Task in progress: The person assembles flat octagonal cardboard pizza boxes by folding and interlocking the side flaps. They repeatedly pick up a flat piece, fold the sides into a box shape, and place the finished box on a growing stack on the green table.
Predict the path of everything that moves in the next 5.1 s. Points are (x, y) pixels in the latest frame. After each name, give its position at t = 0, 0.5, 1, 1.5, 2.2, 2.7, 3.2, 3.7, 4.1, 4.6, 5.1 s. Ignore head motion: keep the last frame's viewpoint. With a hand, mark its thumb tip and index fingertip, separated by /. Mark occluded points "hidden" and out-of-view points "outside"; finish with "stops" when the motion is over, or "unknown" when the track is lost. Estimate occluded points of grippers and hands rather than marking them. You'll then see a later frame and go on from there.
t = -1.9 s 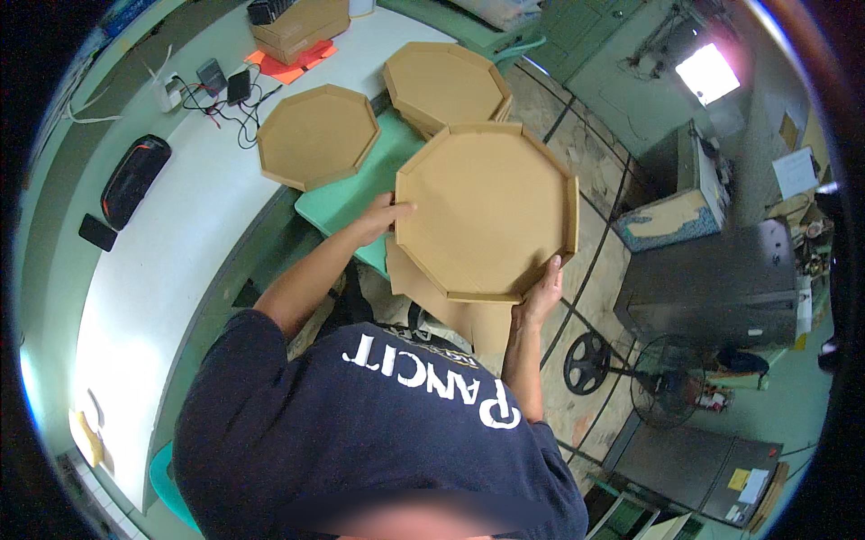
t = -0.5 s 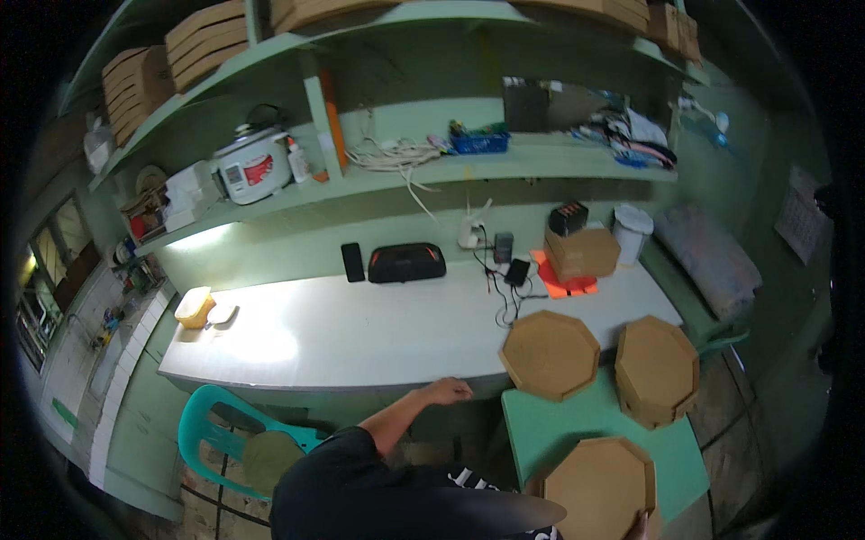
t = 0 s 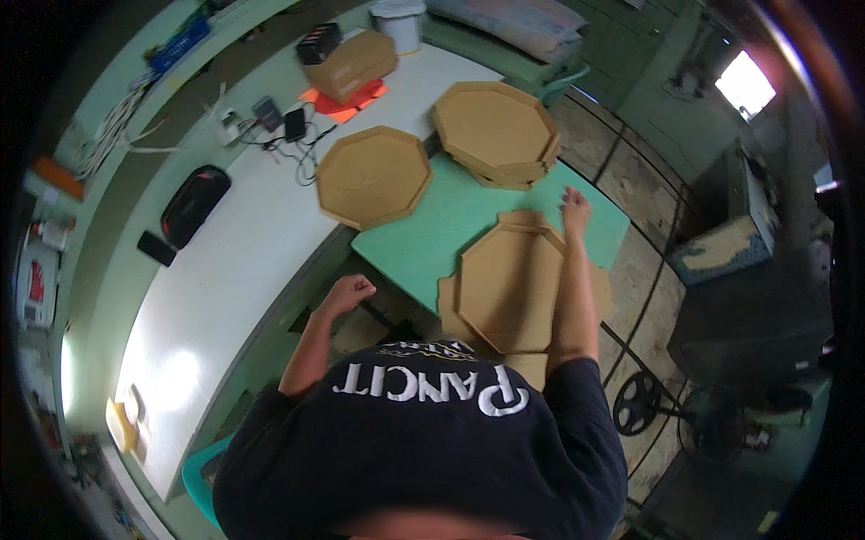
octagonal cardboard tray: (495, 126) (503, 126) (538, 265) (529, 289) (529, 287) (530, 289) (530, 289) (530, 289) hidden hidden hidden
octagonal cardboard tray: hidden hidden (502, 135) (502, 135) (502, 135) (502, 135) (507, 129) (576, 254) (542, 286) (533, 286) (530, 287)
left hand: (374, 290)/(369, 291) (400, 283)/(400, 279) (468, 240)/(470, 227) (484, 242)/(484, 229) (485, 239)/(488, 226) (474, 176)/(462, 172) (466, 157)/(463, 156) (494, 246)/(495, 221) (483, 245)/(481, 236) (481, 245)/(476, 240) (478, 245)/(474, 239)
right hand: (570, 189)/(568, 189) (538, 164)/(548, 167) (583, 325)/(595, 313) (556, 350)/(565, 348) (557, 349)/(570, 348) (597, 366)/(607, 364) (601, 350)/(607, 342) (627, 311)/(644, 298) (595, 334)/(600, 320) (587, 335)/(590, 325) (583, 336)/(590, 324)

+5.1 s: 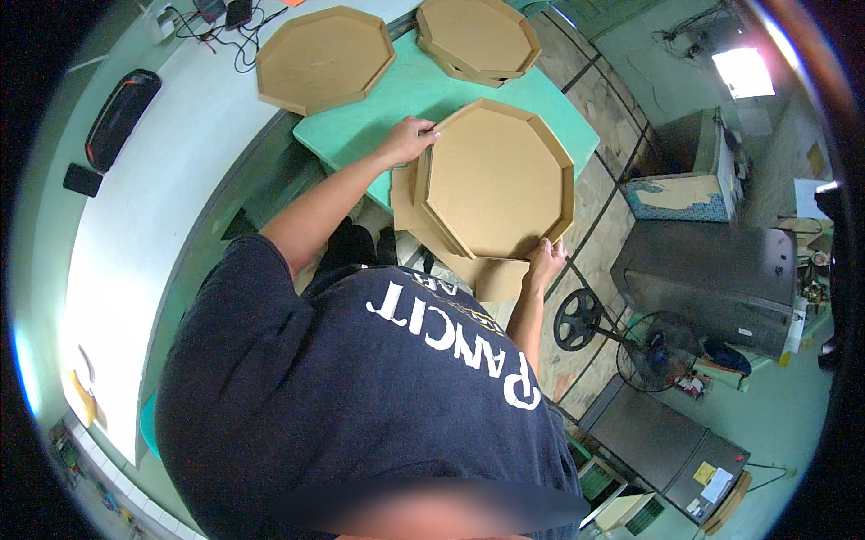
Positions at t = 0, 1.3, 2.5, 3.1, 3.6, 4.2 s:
octagonal cardboard tray: (497, 180) (499, 206) hidden hidden hidden hidden
octagonal cardboard tray: (477, 34) (564, 117) (511, 173) (483, 201) stops
octagonal cardboard tray: hidden (470, 37) (470, 37) (477, 38) (542, 19) (548, 165)
left hand: (440, 132)/(433, 126) (478, 95)/(469, 81) (446, 135)/(435, 120) (446, 63)/(426, 61) (474, 30)/(469, 25) (468, 119)/(470, 88)
right hand: (543, 239)/(549, 228) (616, 194)/(634, 187) (557, 243)/(570, 230) (577, 307)/(583, 306) (631, 277)/(638, 271) (595, 235)/(601, 226)

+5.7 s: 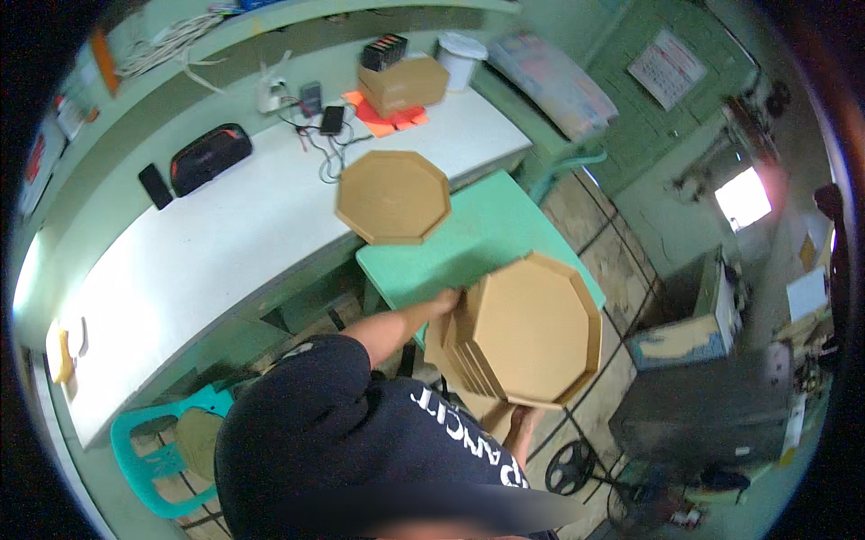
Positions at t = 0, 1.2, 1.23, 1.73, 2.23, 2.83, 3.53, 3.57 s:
octagonal cardboard tray: (497, 340) (300, 418) (286, 423) hidden hidden hidden hidden hidden
octagonal cardboard tray: (506, 337) (301, 411) (286, 416) hidden hidden hidden hidden hidden
octagonal cardboard tray: (515, 335) (301, 404) (286, 409) hidden hidden hidden hidden hidden
octagonal cardboard tray: (524, 332) (308, 364) (294, 368) hidden hidden hidden hidden hidden
octagonal cardboard tray: (535, 329) (292, 414) (275, 421) (164, 487) (138, 491) (138, 490) (147, 510) (146, 510)
left hand: (461, 286)/(460, 292) (257, 476)/(258, 454) (249, 483)/(249, 461) outside/(179, 514) outside/(169, 529) outside/(167, 526) outside/(182, 538) outside/(182, 539)
right hand: (546, 392)/(543, 382) (367, 359)/(354, 353) (350, 362)/(338, 357) (205, 422)/(203, 417) (177, 432)/(177, 428) (174, 433)/(174, 429) (168, 452)/(166, 450) (167, 453)/(165, 452)

